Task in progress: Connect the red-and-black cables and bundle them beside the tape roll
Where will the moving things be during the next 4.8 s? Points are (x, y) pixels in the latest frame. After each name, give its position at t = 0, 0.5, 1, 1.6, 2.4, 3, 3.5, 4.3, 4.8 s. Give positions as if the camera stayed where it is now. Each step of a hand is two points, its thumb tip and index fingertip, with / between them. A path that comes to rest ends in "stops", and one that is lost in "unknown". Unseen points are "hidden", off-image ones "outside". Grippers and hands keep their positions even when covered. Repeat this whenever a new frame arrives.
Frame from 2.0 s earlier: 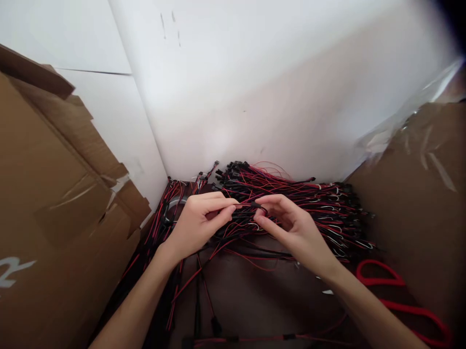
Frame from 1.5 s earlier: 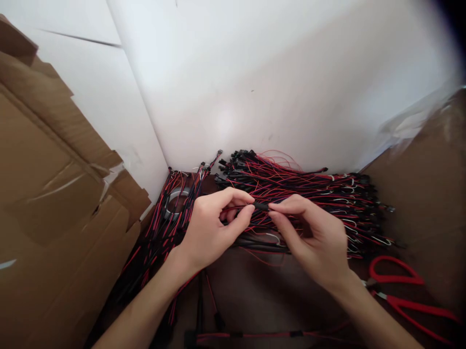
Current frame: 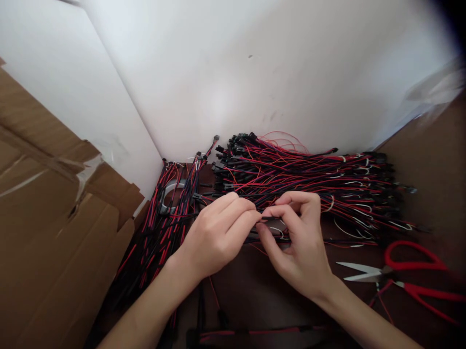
left hand: (257, 219)/(262, 225) (258, 215)/(261, 219) (256, 209)/(255, 213) (255, 210)/(253, 214) (261, 214)/(252, 221) (260, 218)/(254, 222) (262, 218)/(253, 225) (257, 212)/(256, 211) (262, 214)/(255, 213)
right hand: (263, 221)/(263, 217) (267, 215)/(264, 215) (271, 214)/(268, 214) (265, 216)/(259, 213) (264, 215)/(259, 217) (262, 217)/(263, 224) (264, 219)/(264, 227) (268, 216)/(263, 210) (266, 217)/(257, 216)

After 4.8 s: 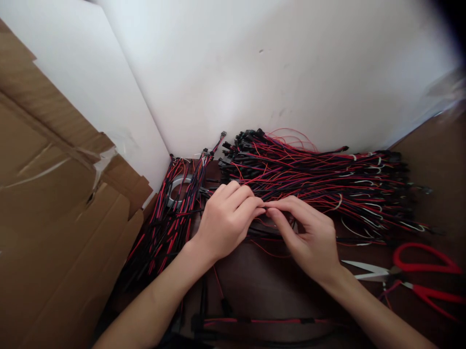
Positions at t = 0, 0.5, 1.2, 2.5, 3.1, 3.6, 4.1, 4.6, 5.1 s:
red-and-black cable harness: (264, 208) (270, 210) (265, 213) (185, 175) (182, 208) hidden hidden hidden hidden
red, blue and black cable harness: hidden hidden hidden hidden hidden hidden (162, 200) (188, 218) (215, 215)
left hand: (267, 208)/(261, 207) (269, 211)/(267, 211) (263, 212)/(263, 210) (169, 231)/(173, 212) (179, 230)/(179, 223) (171, 214)/(171, 222) (162, 215)/(165, 218) (173, 229)/(176, 227) (199, 221)/(203, 221)
right hand: (271, 211)/(262, 210) (272, 212)/(266, 216) (269, 215)/(261, 217) (218, 104)/(222, 107) (191, 175)/(192, 177) (192, 192)/(182, 197) (176, 176)/(171, 182) (236, 197)/(228, 195) (271, 212)/(266, 210)

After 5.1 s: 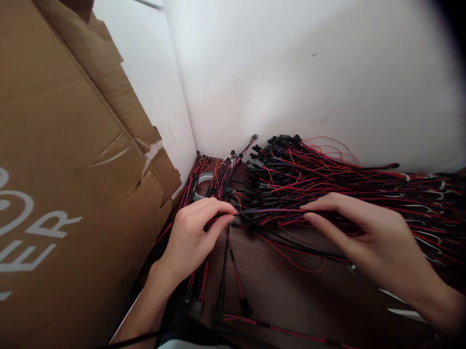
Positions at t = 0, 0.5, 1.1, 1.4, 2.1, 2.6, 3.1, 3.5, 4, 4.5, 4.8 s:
red, blue and black cable harness: (248, 212) (252, 221) (242, 245) (203, 219) hidden hidden hidden hidden hidden hidden hidden
small bunch of red-and-black cables: (182, 202) (182, 202) (182, 202) (182, 202) (180, 206) (169, 198) (241, 213) (279, 237) (308, 247) (306, 238) (301, 235)
left hand: (232, 215)/(236, 216) (243, 224)/(244, 224) (227, 254)/(237, 254) (200, 237)/(202, 233) (192, 210)/(186, 198) (173, 188)/(175, 182) (228, 227)/(237, 215) (246, 246)/(251, 244) (279, 237)/(259, 281) (277, 237)/(275, 236) (270, 231)/(270, 236)
right hand: (308, 219)/(302, 216) (304, 222)/(301, 224) (290, 224)/(280, 218) (226, 171)/(214, 178) (224, 197)/(215, 203) (220, 200)/(211, 203) (249, 182)/(241, 199) (348, 202)/(332, 222) (337, 225)/(326, 227) (352, 229)/(339, 228) (347, 226)/(331, 225)

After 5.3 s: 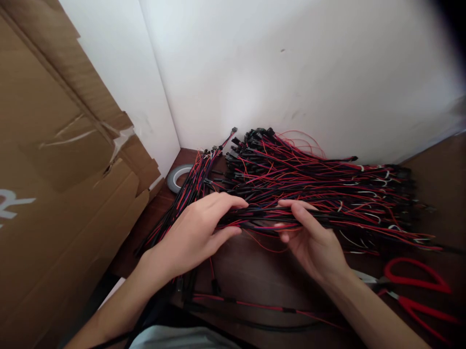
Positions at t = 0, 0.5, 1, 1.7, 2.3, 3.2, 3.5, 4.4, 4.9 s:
small bunch of red-and-black cables: (262, 217) (263, 218) (261, 220) (256, 222) (256, 226) (254, 234) (257, 229) (266, 231) (259, 231)
left hand: (237, 228)/(247, 209) (251, 229)/(250, 227) (248, 231)/(248, 228) (235, 215)/(241, 212) (238, 216)/(247, 213) (236, 224)/(241, 224) (243, 219)/(250, 214) (258, 223)/(267, 225) (251, 223)/(249, 228)
right hand: (292, 205)/(282, 202) (288, 205)/(280, 202) (285, 208)/(278, 206) (288, 224)/(283, 225) (308, 223)/(303, 259) (274, 221)/(269, 221) (278, 215)/(272, 215) (272, 221)/(270, 222) (268, 227)/(268, 231)

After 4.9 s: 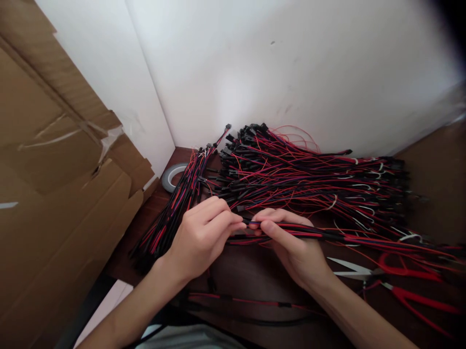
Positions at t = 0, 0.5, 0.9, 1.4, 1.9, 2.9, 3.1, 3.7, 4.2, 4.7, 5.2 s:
small bunch of red-and-black cables: (251, 229) (253, 227) (253, 221) (249, 218) (249, 214) (266, 216) (264, 217) (262, 222) (264, 211) (264, 219) (240, 234)
left hand: (243, 221)/(242, 225) (248, 216)/(252, 219) (239, 215)/(242, 207) (228, 214)/(228, 212) (221, 208)/(228, 195) (266, 238)/(264, 229) (268, 246)/(262, 236) (256, 238)/(257, 242) (251, 230)/(253, 231) (270, 244)/(258, 259) (254, 241)/(258, 246)
right hand: (260, 224)/(260, 229) (261, 221)/(260, 217) (289, 201)/(269, 207) (294, 196)/(278, 205) (293, 196)/(278, 204) (271, 132)/(265, 218) (246, 156)/(254, 196) (277, 154)/(297, 230) (342, 109)/(338, 174) (281, 143)/(315, 174) (245, 157)/(255, 193)

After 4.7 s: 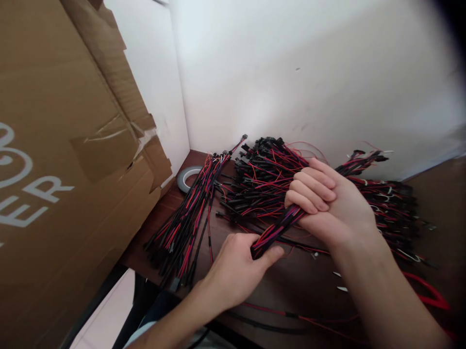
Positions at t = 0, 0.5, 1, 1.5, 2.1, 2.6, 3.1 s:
small bunch of red-and-black cables: (282, 225) (266, 234) (177, 202) hidden hidden hidden hidden
thick bundle of red-and-black cables: (190, 216) (190, 216) (190, 216) (188, 211) (171, 199) (215, 145) (365, 170)
left hand: (285, 249)/(271, 263) (276, 242)/(277, 248) (184, 198)/(183, 209) (213, 210)/(192, 175) (191, 190)/(186, 187) (227, 169)/(223, 149) (308, 213)/(309, 164)
right hand: (308, 157)/(334, 188) (284, 166)/(285, 198) (245, 209)/(233, 198) (248, 211)/(234, 204) (258, 199)/(247, 196) (326, 185)/(266, 136) unknown

